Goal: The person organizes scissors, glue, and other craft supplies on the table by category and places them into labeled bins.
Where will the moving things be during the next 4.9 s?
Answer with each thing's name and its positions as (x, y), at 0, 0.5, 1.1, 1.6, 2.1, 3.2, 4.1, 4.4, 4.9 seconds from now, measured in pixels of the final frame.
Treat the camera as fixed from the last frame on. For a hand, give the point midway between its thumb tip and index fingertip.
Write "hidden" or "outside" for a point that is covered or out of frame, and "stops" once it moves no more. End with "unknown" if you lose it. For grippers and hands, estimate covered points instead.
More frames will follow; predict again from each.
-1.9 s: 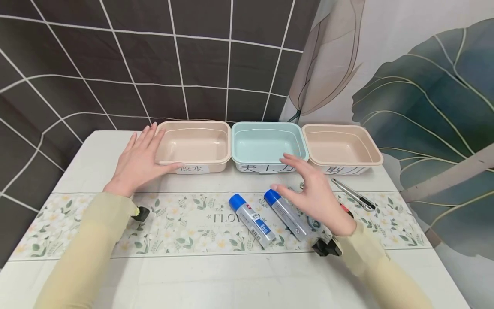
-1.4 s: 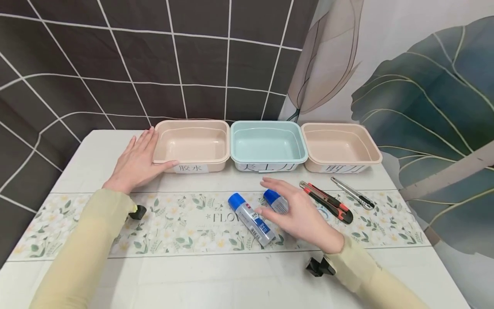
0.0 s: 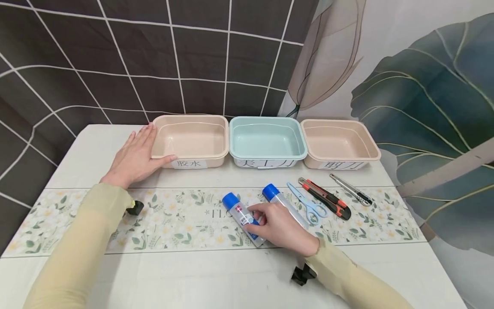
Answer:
blue-capped glue bottle with printed label: (244, 220) (242, 221) (242, 219) (244, 196) (244, 168) (183, 114) (189, 145) stops
right hand: (248, 221) (245, 223) (247, 220) (250, 197) (250, 168) (191, 116) (195, 133) (192, 123) (201, 117)

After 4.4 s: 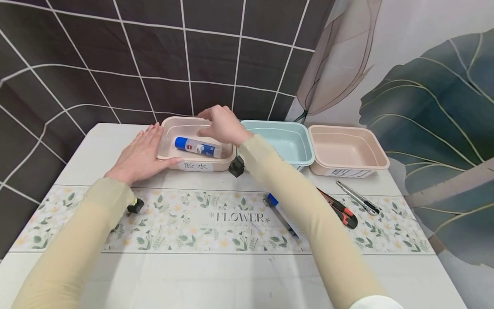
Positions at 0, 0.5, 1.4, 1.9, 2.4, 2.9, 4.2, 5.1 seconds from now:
right hand: (200, 125) (210, 120) (247, 141) (264, 158) (275, 173) (283, 188) (295, 215) (296, 217)

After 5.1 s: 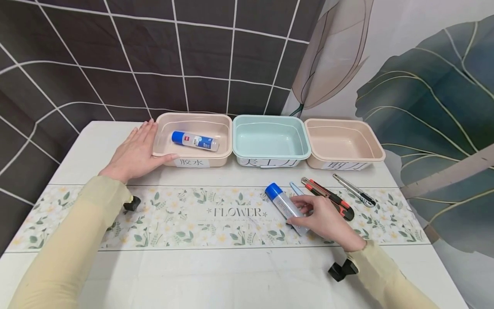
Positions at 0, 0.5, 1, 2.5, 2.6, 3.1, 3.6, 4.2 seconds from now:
clear blue-capped glue bottle: (288, 209) (287, 209) (285, 207) (263, 183) (262, 178) (246, 156) (223, 136) (203, 122)
right hand: (293, 211) (293, 210) (292, 208) (271, 186) (269, 182) (254, 161) (232, 140) (209, 126)

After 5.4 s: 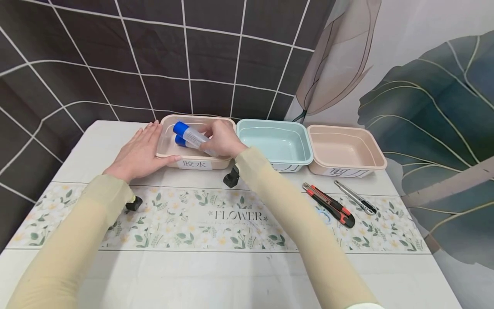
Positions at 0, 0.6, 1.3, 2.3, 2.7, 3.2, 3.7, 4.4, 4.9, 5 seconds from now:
clear blue-capped glue bottle: (196, 138) (194, 150) stops
red and black utility knife: (330, 204) (330, 204) (330, 204) (330, 204) (330, 204) (330, 204) (331, 205) (330, 203) (328, 189) (328, 182)
right hand: (201, 139) (201, 136) (204, 126) (270, 156) (300, 169) (330, 188) (335, 200) (333, 203) (334, 192) (334, 185)

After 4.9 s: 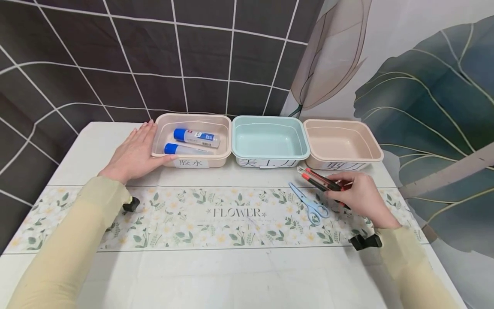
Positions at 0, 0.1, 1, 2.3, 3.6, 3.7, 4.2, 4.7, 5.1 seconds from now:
red and black utility knife: (324, 184) (324, 176) (293, 119) (266, 147) stops
right hand: (331, 186) (331, 179) (300, 120) (269, 141) (305, 154) (309, 157) (334, 168) (359, 178) (361, 185)

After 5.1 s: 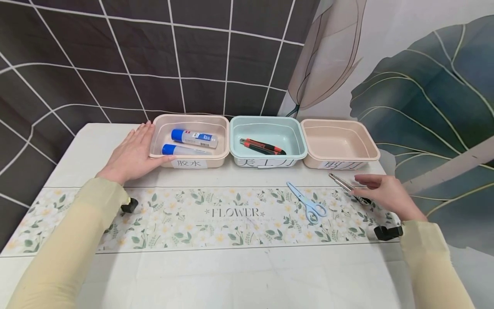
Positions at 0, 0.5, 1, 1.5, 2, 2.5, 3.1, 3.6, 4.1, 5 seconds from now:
slim silver utility knife: (350, 189) (350, 190) (350, 189) (351, 189) (346, 186) (338, 184) (325, 179) (308, 173) (292, 171) (270, 147)
right hand: (357, 184) (356, 190) (356, 191) (356, 192) (354, 190) (344, 188) (332, 184) (318, 178) (299, 176) (278, 151)

